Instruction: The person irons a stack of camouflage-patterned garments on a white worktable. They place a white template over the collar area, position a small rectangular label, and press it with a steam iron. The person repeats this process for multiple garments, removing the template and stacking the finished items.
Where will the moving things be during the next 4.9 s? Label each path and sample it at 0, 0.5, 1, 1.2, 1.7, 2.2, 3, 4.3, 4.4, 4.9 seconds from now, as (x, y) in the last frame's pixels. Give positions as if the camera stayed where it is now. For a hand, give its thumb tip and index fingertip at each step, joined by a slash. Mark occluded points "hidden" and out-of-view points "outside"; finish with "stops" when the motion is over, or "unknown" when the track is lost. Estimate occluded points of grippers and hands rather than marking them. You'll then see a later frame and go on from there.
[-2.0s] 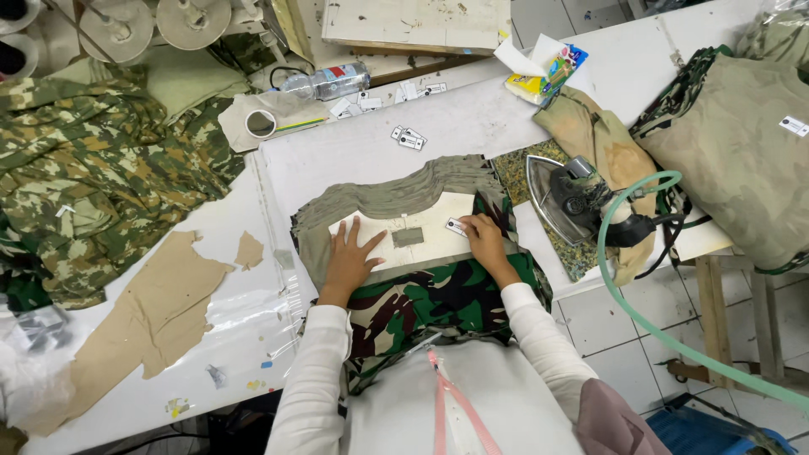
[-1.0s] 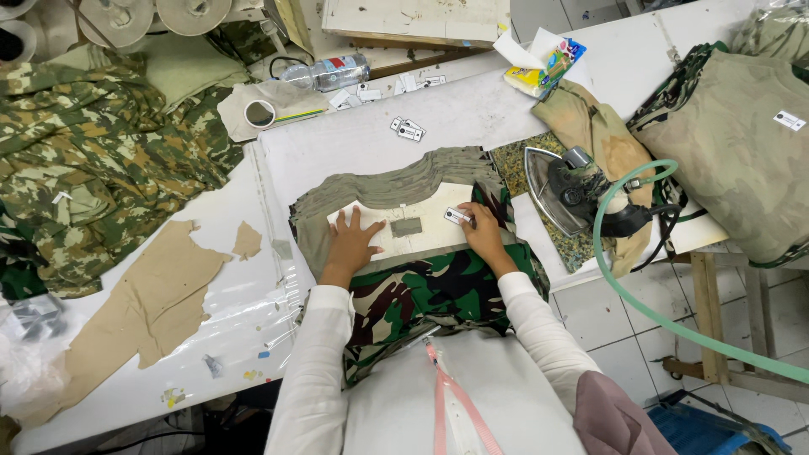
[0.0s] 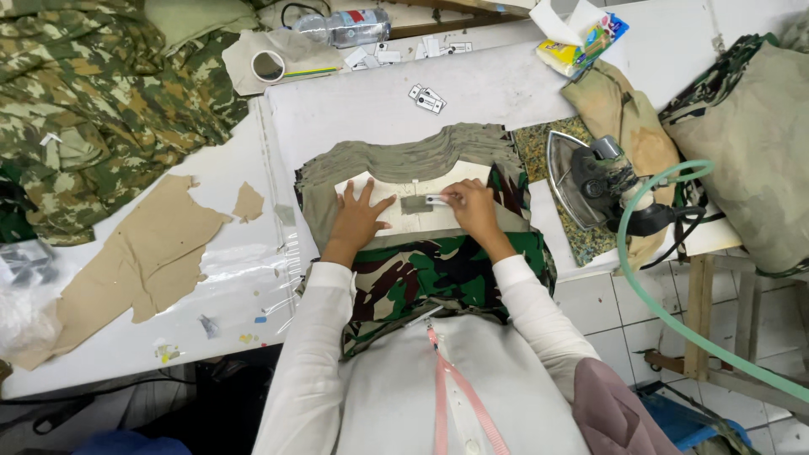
white collar template with window: (416, 205) (416, 205) (416, 205) (416, 205) (416, 205) (416, 205) (338, 190) (321, 131) stops
steam iron with green hose: (597, 182) (597, 182) (597, 182) (597, 182) (539, 184) (453, 193) (476, 207) (595, 180) stops
small white label: (437, 200) (417, 205) stops
camouflage garment panel: hidden hidden hidden hidden hidden hidden hidden (434, 297) (436, 294) (439, 272)
left hand: (387, 225)/(394, 198) (389, 227)/(403, 205) (390, 225)/(405, 204) (389, 226)/(404, 206) (391, 227)/(405, 206) (390, 225)/(403, 204) (289, 221)/(232, 208) (391, 319)/(380, 312) (406, 312)/(390, 283) (371, 298)/(378, 296)
right hand: (444, 199)/(443, 196) (423, 206)/(436, 195) (424, 207)/(436, 197) (534, 162)/(562, 129) (538, 182)/(552, 154) (432, 192)/(440, 170) (469, 212)/(475, 185) (507, 267)/(507, 273) (513, 263)/(508, 266) (520, 237)/(518, 236)

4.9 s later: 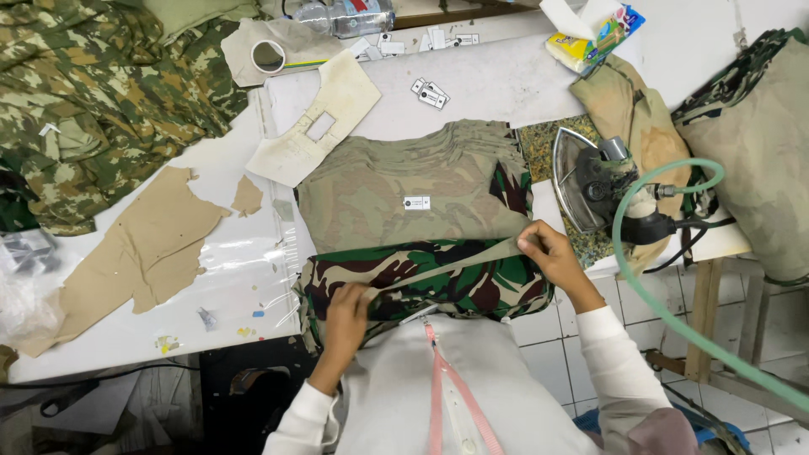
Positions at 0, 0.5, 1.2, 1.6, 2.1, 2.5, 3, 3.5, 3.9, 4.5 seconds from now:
white collar template with window: (320, 126) (320, 126) (320, 130) (335, 110) (412, 208) (414, 197) stops
camouflage garment panel: (436, 273) (418, 197) stops
left hand: (367, 298)/(373, 296) (358, 167)/(353, 165) (262, 175)/(242, 186) (300, 119)/(295, 99) (356, 205)/(330, 178) (391, 214)/(380, 181) (392, 218)/(380, 180) (391, 218)/(380, 181) (391, 221)/(381, 183) (391, 221)/(387, 185)
right hand: (520, 241)/(518, 239) (474, 154)/(466, 139) (448, 209)/(443, 181) (439, 271)/(426, 250) (450, 211)/(456, 184) (445, 196)/(452, 169) stops

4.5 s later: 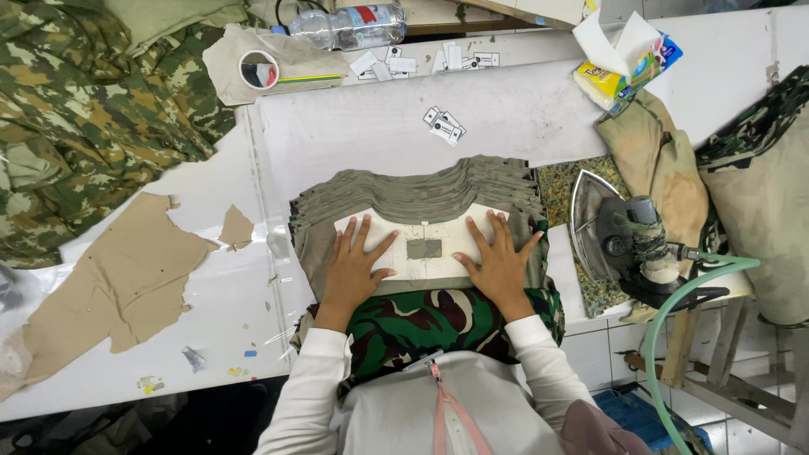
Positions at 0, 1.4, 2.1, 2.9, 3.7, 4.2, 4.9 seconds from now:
steam iron with green hose: (622, 238) (622, 238) (622, 238) (622, 238) (622, 238) (567, 232) (449, 245)
small white label: hidden hidden (408, 128) (427, 249) stops
small white label: hidden (401, 137) (388, 148) stops
left hand: (397, 273)/(394, 232) (392, 271)/(396, 233) (392, 271)/(397, 234) (397, 272)/(411, 250) (393, 273)/(411, 250) (395, 275)/(411, 253) (392, 260)/(379, 226)
right hand: (456, 253)/(468, 220) (407, 143)/(410, 132) (389, 140)/(394, 142) (430, 244)/(441, 226) (583, 218)/(639, 185) (571, 228)/(592, 202) (419, 245)/(429, 220)

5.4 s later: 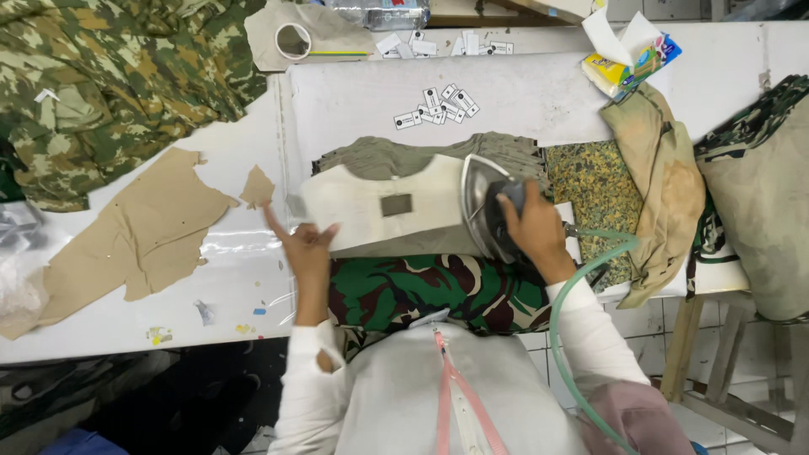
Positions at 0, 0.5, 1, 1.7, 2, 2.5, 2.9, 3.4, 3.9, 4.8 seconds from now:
white collar template with window: (396, 205) (343, 117) (344, 113) (344, 113) (344, 113) (344, 113) (344, 113) (344, 113) (344, 113) (436, 202)
steam iron with green hose: (508, 215) (550, 209) (622, 209) stops
camouflage garment panel: hidden hidden hidden (439, 316) (443, 314) (443, 282) (448, 264) (430, 209) stops
left hand: (336, 228)/(264, 207) (308, 166)/(276, 163) (389, 330)/(402, 320) (371, 316)/(382, 310) (367, 306)/(378, 305) (378, 260)/(392, 264) (379, 243)/(390, 238) (444, 213)/(437, 182) (350, 180)/(331, 156) (367, 205)/(364, 199)
right hand: (500, 200)/(522, 187) (533, 183)/(558, 172) (529, 269)/(540, 248) (513, 314)/(513, 313) (517, 336)/(525, 331) (469, 275)/(462, 271) (541, 285)/(546, 278) (476, 185)/(487, 164) (474, 204)/(478, 176) (511, 194)/(522, 162)

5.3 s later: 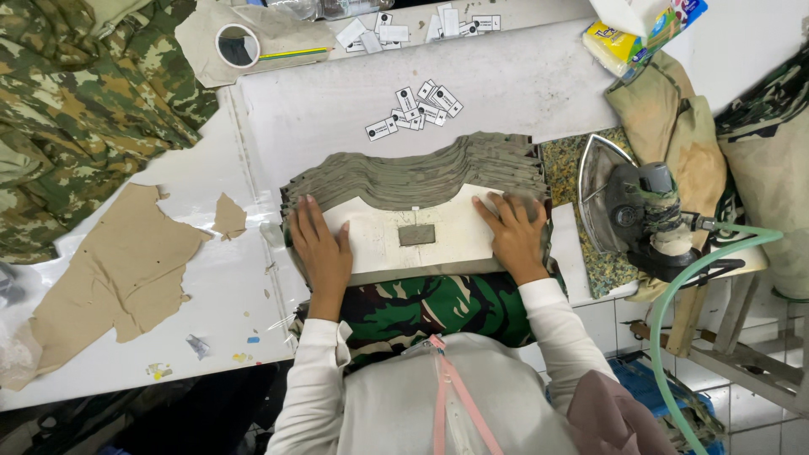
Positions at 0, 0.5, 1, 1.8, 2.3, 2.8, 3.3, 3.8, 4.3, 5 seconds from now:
small white label: (382, 128) (382, 128) (382, 128) (382, 128) (382, 128) (382, 128) (382, 128) (382, 128) (382, 126) (418, 236)
left hand: (343, 222)/(310, 196) (385, 252)/(372, 214) (392, 261)/(374, 216) (391, 262)/(373, 217) (390, 261)/(373, 217) (390, 260)/(374, 215) (390, 259)/(380, 218) (390, 259)/(381, 219) (391, 258)/(383, 219) (390, 266)/(405, 242)
right hand: (501, 218)/(476, 206) (460, 230)/(476, 201) (460, 230)/(465, 201) (458, 231)/(464, 202) (457, 232)/(465, 203) (458, 230)/(464, 201) (459, 234)/(465, 203) (458, 232)/(465, 204) (386, 130)/(386, 115) (422, 237)/(432, 223)

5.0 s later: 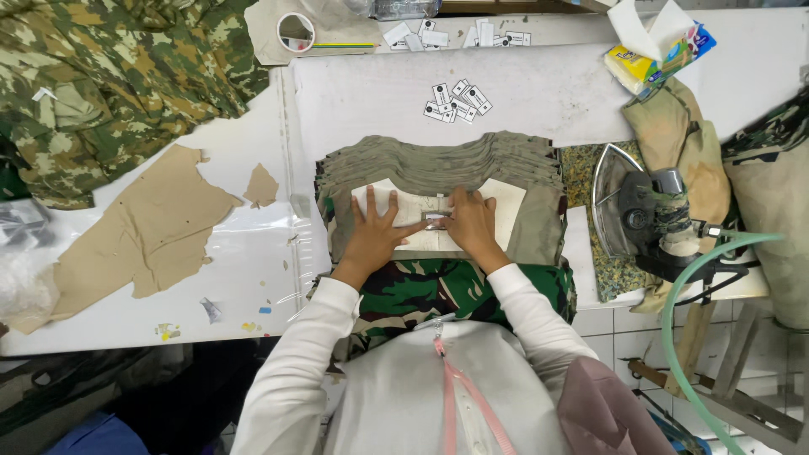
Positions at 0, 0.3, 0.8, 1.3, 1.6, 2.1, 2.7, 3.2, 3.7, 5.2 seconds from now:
white collar template with window: (437, 220) (437, 220) (437, 220) (437, 220) (437, 220) (435, 222) (330, 136) (348, 111) stops
steam iron with green hose: (643, 211) (643, 211) (643, 212) (496, 216) (480, 223) (480, 221) (488, 227) (649, 226) (655, 241) (655, 241)
camouflage garment panel: hidden hidden hidden hidden hidden hidden hidden hidden (442, 328) (429, 318)
left hand: (409, 243)/(426, 222) (408, 243)/(423, 221) (407, 242)/(426, 219) (405, 243)/(424, 221) (406, 242)/(422, 219) (380, 225)/(344, 198) (288, 174)/(253, 171) (380, 275)/(376, 264) (402, 342)/(396, 313) (382, 330)/(388, 319)
right hand: (441, 221)/(452, 208) (444, 223)/(458, 207) (638, 195)/(678, 171) (497, 221)/(500, 186) (459, 221)/(471, 196) (458, 210)/(474, 191) (470, 219)/(489, 201) (653, 199)/(691, 169) (521, 313)/(519, 316) (471, 301)/(468, 302)

